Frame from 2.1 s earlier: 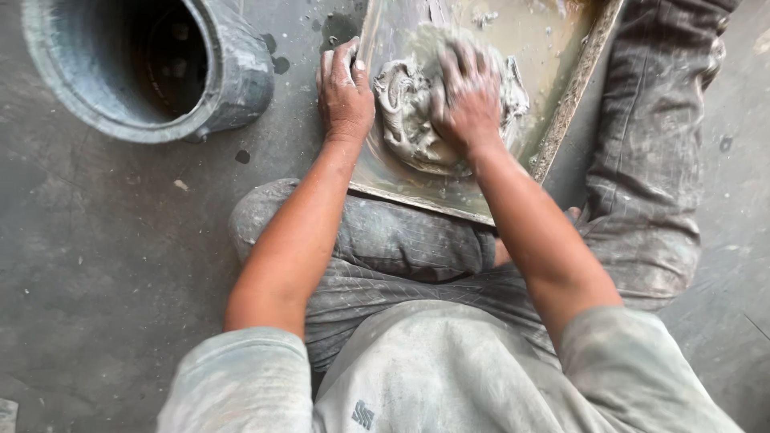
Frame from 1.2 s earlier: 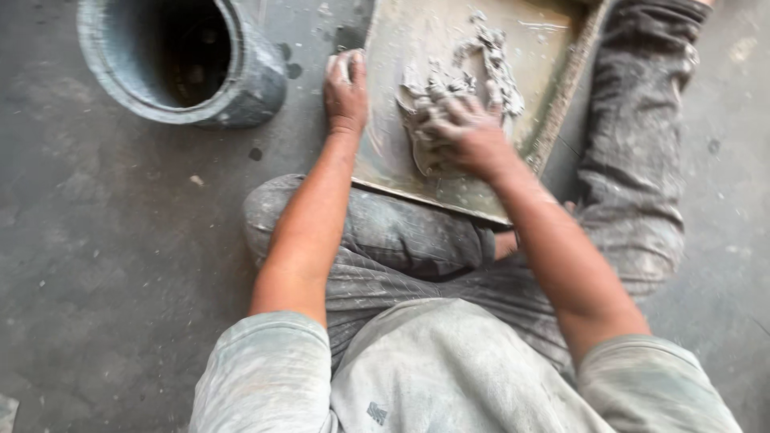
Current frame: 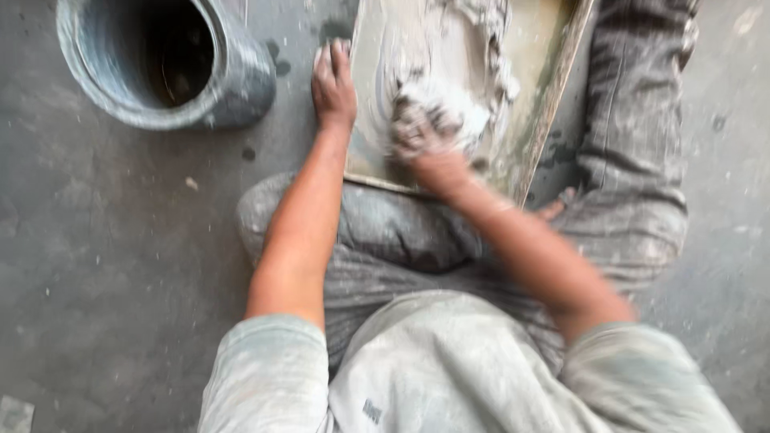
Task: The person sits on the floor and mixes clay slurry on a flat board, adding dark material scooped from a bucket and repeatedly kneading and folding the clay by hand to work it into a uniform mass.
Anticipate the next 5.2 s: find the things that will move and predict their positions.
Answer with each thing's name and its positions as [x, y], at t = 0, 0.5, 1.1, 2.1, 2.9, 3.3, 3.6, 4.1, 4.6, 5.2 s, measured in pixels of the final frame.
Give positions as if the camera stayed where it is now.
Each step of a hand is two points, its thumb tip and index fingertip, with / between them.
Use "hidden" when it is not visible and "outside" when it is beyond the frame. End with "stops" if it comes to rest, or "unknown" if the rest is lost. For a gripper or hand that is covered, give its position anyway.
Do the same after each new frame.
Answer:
gray wet clay mass: [448, 99] [446, 91] [455, 77] [453, 72] [468, 86] [452, 82] [454, 67] [459, 96] [464, 99] [446, 88]
left hand: [339, 45]/[347, 46] [343, 62]/[343, 63] [326, 44]/[343, 53] [338, 55]/[342, 66] [339, 56]/[340, 64] [338, 56]/[344, 68] [342, 38]/[335, 36] [344, 31]/[341, 43] [347, 37]/[343, 47] [351, 32]/[345, 37]
right hand: [413, 150]/[391, 139] [431, 90]/[435, 58] [374, 136]/[375, 113] [373, 29]/outside [412, 101]/[416, 62] [369, 25]/outside [395, 149]/[393, 122] [451, 130]/[451, 83] [468, 145]/[512, 92] [488, 94]/[460, 69]

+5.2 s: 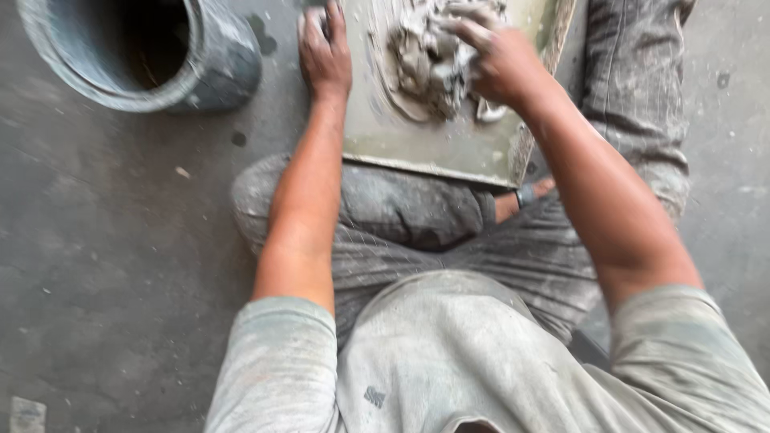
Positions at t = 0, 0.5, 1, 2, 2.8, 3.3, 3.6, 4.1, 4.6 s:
gray wet clay mass: [439, 58] [457, 36] [448, 57] hidden [449, 35] [450, 42] [446, 32] [441, 31] [431, 48]
left hand: [337, 2]/[331, 10] [323, 13]/[327, 9] [330, 31]/[328, 39] [328, 29]/[333, 40] [326, 12]/[326, 19] [331, 16]/[328, 28] [335, 14]/[332, 30] [329, 31]/[329, 41] [319, 19]/[329, 30]
right hand: [483, 62]/[453, 37] [390, 114]/[370, 87] outside unknown

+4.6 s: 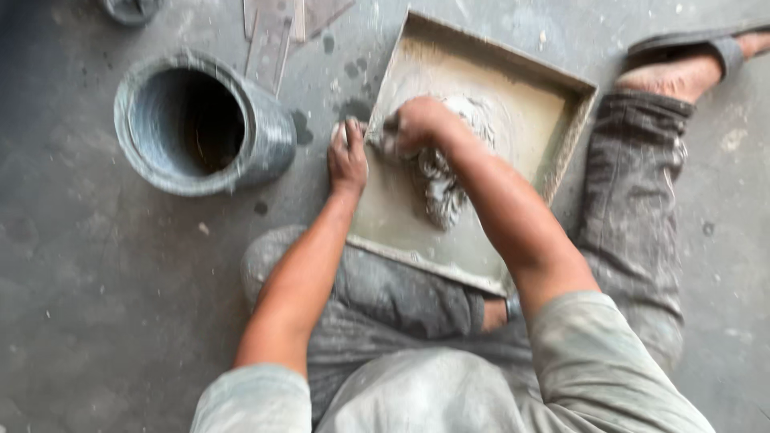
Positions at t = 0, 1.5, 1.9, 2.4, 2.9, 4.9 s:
gray wet clay mass: [448, 156] [468, 154] [458, 145] [471, 161] [477, 159] hidden
left hand: [353, 121]/[361, 127] [365, 132]/[367, 138] [351, 121]/[369, 132] [358, 106]/[369, 108] [358, 111]/[362, 113] [351, 125]/[351, 129]
right hand: [399, 144]/[397, 131] [423, 160]/[427, 133] [388, 135]/[391, 106] [484, 196]/[481, 176] [478, 246]/[468, 237] unknown

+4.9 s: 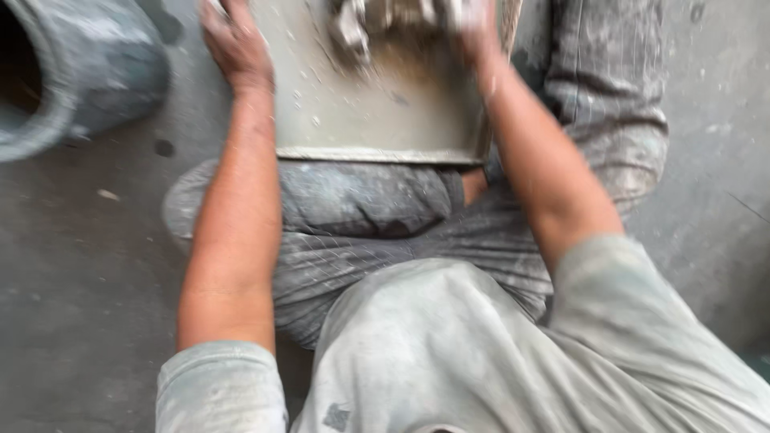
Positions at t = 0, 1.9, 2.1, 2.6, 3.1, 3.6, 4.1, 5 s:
gray wet clay mass: hidden outside outside outside [399, 4] outside [400, 12] outside

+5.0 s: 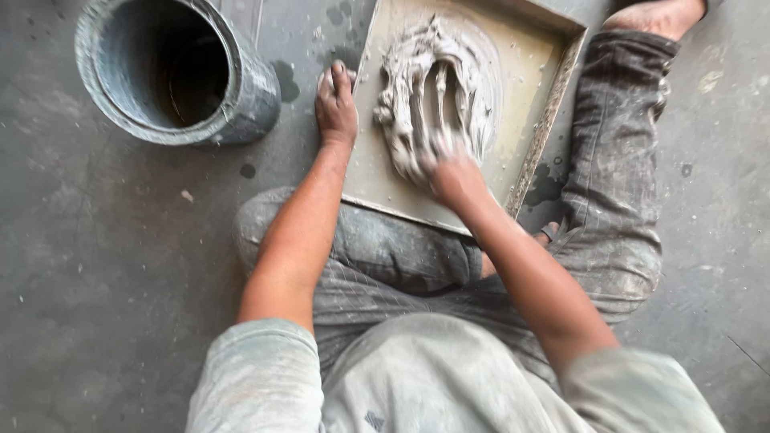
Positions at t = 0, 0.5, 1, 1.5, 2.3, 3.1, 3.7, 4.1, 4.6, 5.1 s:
gray wet clay mass: [436, 102] [444, 101] [437, 103] [438, 109] [445, 92] [447, 101] [435, 81] [426, 108] [418, 103] [426, 109]
left hand: [339, 65]/[351, 79] [339, 61]/[352, 74] [338, 80]/[346, 86] [326, 69]/[351, 84] [335, 62]/[350, 76] [331, 74]/[349, 91] [333, 64]/[348, 79] [338, 60]/[351, 73] [337, 70]/[343, 66] [311, 87]/[334, 101]
right hand: [421, 166]/[415, 147] [467, 120]/[475, 81] [483, 70]/[480, 51] [362, 118]/[361, 101] [451, 117]/[449, 113] [506, 59]/[504, 53] [395, 68]/[425, 28] [461, 186]/[437, 164] [421, 93]/[412, 74] [445, 12]/outside

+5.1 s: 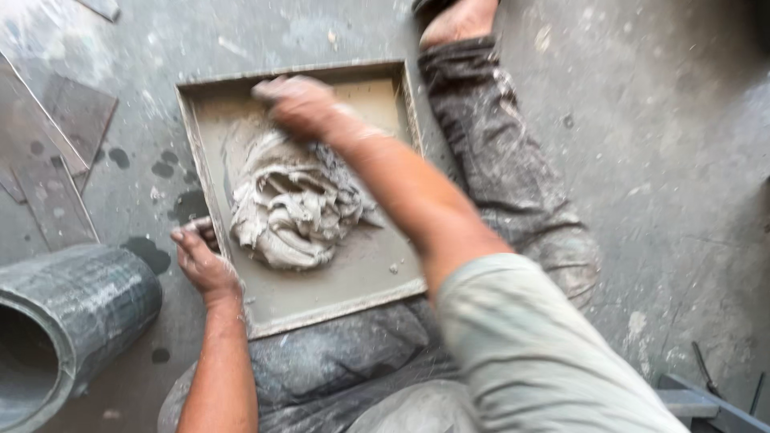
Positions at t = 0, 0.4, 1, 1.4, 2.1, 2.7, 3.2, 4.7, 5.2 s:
gray wet clay mass: [295, 202] [295, 202] [295, 202] [295, 202] [300, 211] [286, 206] [293, 174] [264, 286] [293, 199]
left hand: [177, 232]/[213, 225] [178, 226]/[211, 220] [186, 216]/[204, 209] [181, 216]/[197, 206] [193, 206]/[202, 191] [194, 205]/[211, 197] [188, 219]/[220, 211] [190, 195]/[212, 184] [197, 206]/[216, 199]
right hand: [264, 101]/[252, 89] [331, 103]/[332, 100] [382, 163]/[385, 159] [362, 122]/[356, 106] [358, 224]/[364, 207] [328, 271]/[299, 278] [245, 155]/[240, 116] [354, 248]/[328, 223] [369, 143]/[361, 123]

